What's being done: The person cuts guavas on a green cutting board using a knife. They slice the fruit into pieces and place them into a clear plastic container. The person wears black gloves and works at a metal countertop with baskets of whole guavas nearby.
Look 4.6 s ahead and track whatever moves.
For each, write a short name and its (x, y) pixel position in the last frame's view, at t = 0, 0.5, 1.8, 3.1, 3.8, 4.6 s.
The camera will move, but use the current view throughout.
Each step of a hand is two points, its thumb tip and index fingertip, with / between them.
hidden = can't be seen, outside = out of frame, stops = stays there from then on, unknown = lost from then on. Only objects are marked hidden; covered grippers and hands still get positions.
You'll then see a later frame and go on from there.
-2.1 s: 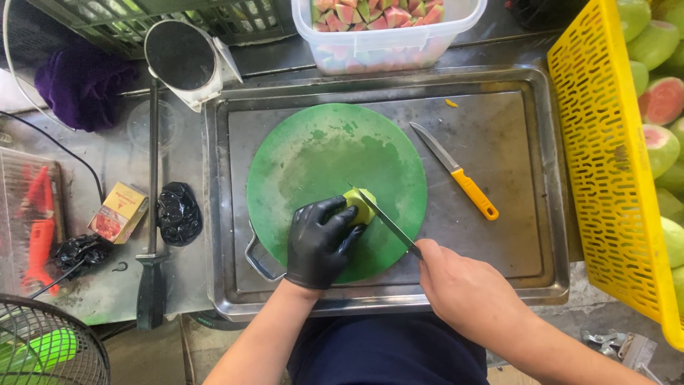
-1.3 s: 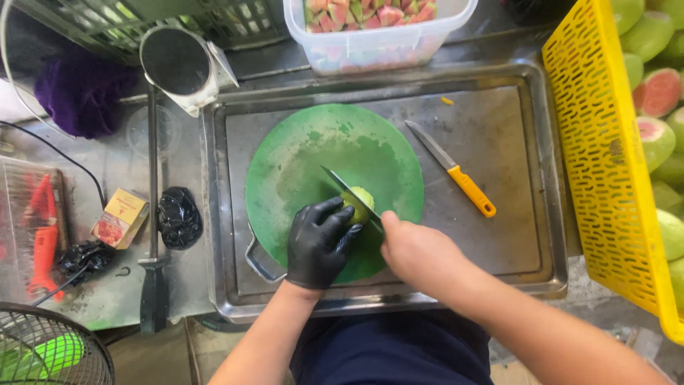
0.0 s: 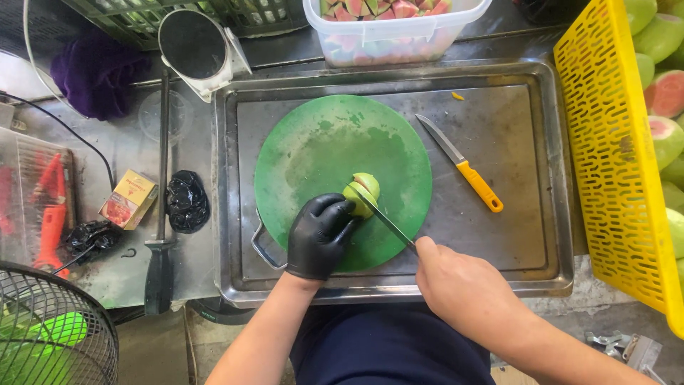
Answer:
large black-handled chef's knife: (395, 230) (394, 230) (381, 227) (437, 186) (446, 182) (447, 188)
green guava half: (361, 195) (361, 194) (362, 195) hidden (361, 190) outside
left hand: (357, 222)/(349, 204) (357, 222)/(349, 204) (354, 222)/(348, 214) (399, 232)/(411, 205) (373, 184)/(373, 180) outside
right hand: (425, 268)/(429, 259) (427, 270)/(431, 262) (405, 262)/(414, 259) (444, 220)/(444, 227) (445, 206)/(438, 205) (448, 213)/(442, 215)

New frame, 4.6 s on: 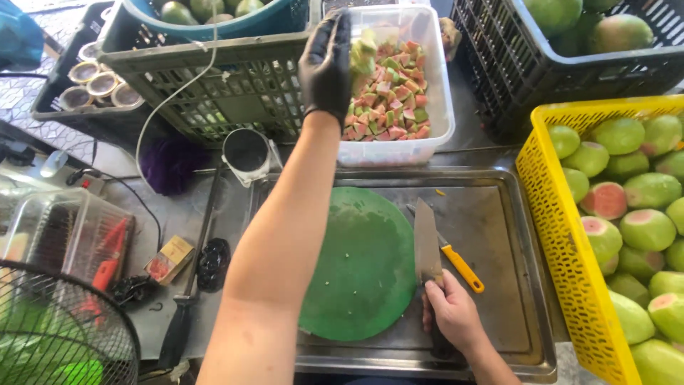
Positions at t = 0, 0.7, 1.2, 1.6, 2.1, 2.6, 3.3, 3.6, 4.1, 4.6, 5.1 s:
large black-handled chef's knife: (429, 262) (410, 261) (389, 240) (389, 240) (389, 240) (389, 240) (392, 253) (360, 278) (357, 279) stops
green guava with pink flesh: hidden hidden hidden hidden (627, 85) (342, 256) (335, 257) (325, 254) stops
left hand: (344, 16)/outside (328, 226)/(329, 213) (334, 252)/(335, 237) (341, 254)/(339, 238) (346, 244)/(345, 224) (355, 282)/(344, 227) (344, 280)/(323, 241) (318, 260)/(299, 231) (375, 205)/(371, 185) stops
right hand: (428, 284)/(423, 287) (411, 290)/(418, 256) (531, 164)/(539, 145) (550, 144)/(573, 106) (584, 110)/(649, 68) (385, 277)/(385, 222) (406, 286)/(410, 259) (381, 323)/(383, 290) (379, 334)/(372, 286) stops

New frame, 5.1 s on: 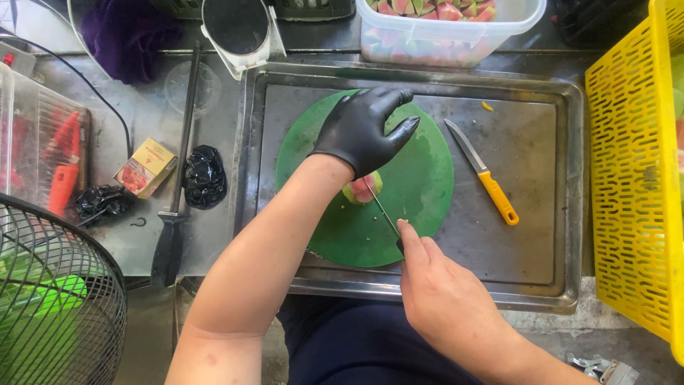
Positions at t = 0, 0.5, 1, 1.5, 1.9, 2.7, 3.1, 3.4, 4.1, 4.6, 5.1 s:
large black-handled chef's knife: (385, 213) (383, 215) (377, 207) (392, 202) (389, 202) (380, 207) (375, 203) (352, 184) (368, 214) (368, 213) (362, 209)
green guava with pink flesh: (362, 186) (362, 186) (362, 186) (319, 204) (329, 185) (343, 193) stops
left hand: (413, 123)/(409, 93) (402, 122)/(408, 107) (378, 96)/(388, 87) (338, 223)/(318, 159) (355, 198)/(328, 161) (350, 213)/(331, 182) stops
right hand: (409, 275)/(408, 224) (404, 268)/(403, 229) (395, 251)/(395, 225) (400, 243)/(398, 222) (400, 245)/(398, 225) (394, 234)/(398, 221) (386, 233)/(401, 232) (362, 215)/(376, 215) (383, 255)/(388, 233) (389, 249)/(390, 238) (376, 245)/(376, 207)

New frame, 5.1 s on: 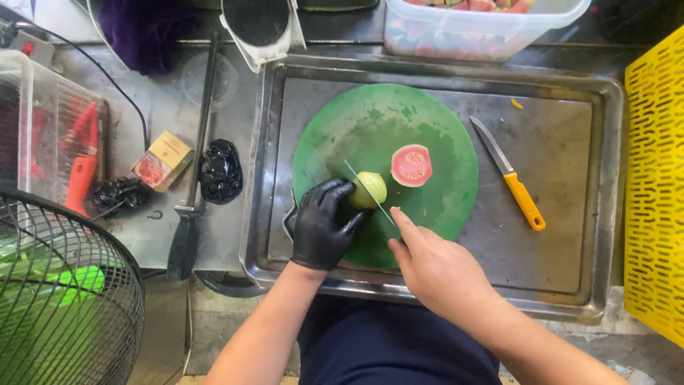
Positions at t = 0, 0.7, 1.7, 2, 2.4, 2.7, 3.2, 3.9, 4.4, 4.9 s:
large black-handled chef's knife: (382, 209) (376, 211) (372, 216) (374, 210) (377, 214) (376, 218) (469, 219) (396, 217) (405, 217) (399, 222)
green guava with pink flesh: (368, 190) (371, 188) (371, 188) (371, 188) (371, 188) (370, 187) (376, 192) (353, 193) stops
left hand: (364, 212)/(348, 185) (344, 204)/(331, 181) (371, 136)/(378, 122) (363, 129)/(371, 115) (344, 184)/(335, 167) (352, 210)/(341, 179) (367, 217)/(394, 186) (355, 211)/(341, 182) (354, 215)/(343, 193) (353, 213)/(345, 195)
right hand: (394, 247)/(396, 207) (397, 262)/(394, 223) (389, 261)/(393, 225) (393, 253)/(394, 220) (392, 253)/(393, 221) (391, 255)/(393, 222) (476, 265)/(470, 238) (410, 246)/(407, 218) (422, 256)/(423, 232) (421, 261)/(429, 252)

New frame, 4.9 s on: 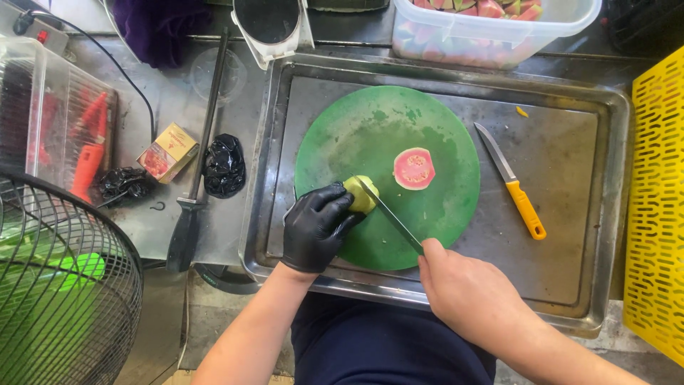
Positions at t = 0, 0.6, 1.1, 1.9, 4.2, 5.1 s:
large black-handled chef's knife: (402, 227) (387, 208) (374, 191) (372, 209) (475, 202) (481, 200)
left hand: (356, 216)/(349, 197) (355, 218)/(346, 198) (357, 218)/(349, 199) (355, 217)/(347, 201) (437, 2)/outside unknown
right hand: (423, 267)/(431, 258) (400, 242)/(413, 241) (384, 221)/(399, 223) (388, 241)/(400, 241) (466, 230)/(457, 227) (469, 229)/(465, 217)

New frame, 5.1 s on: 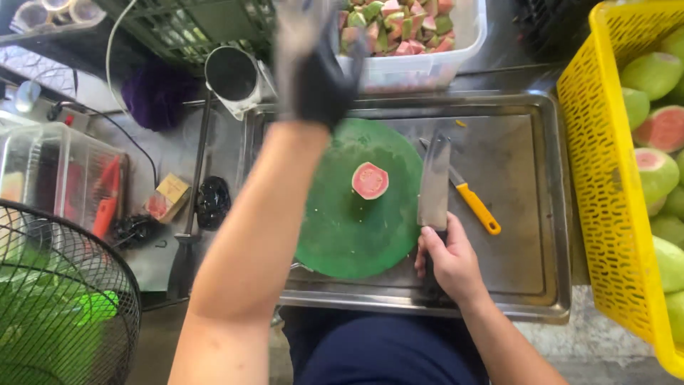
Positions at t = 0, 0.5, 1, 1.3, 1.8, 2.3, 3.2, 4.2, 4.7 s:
large black-handled chef's knife: (434, 205) (431, 203) (431, 207) (475, 207) (512, 187) (475, 214) (453, 213) (454, 190) (503, 239)
guava half with pink cut face: (370, 181) (345, 171) (328, 180) (328, 180) (328, 180) (330, 186) (270, 178) (322, 185) (315, 191)
right hand: (426, 234)/(424, 223) (430, 228)/(423, 218) (437, 234)/(431, 232) (471, 238)/(465, 233) (493, 226)/(497, 214) (468, 249)/(472, 230) (439, 233)/(452, 214) (453, 230)/(469, 193) (506, 286)/(558, 233)

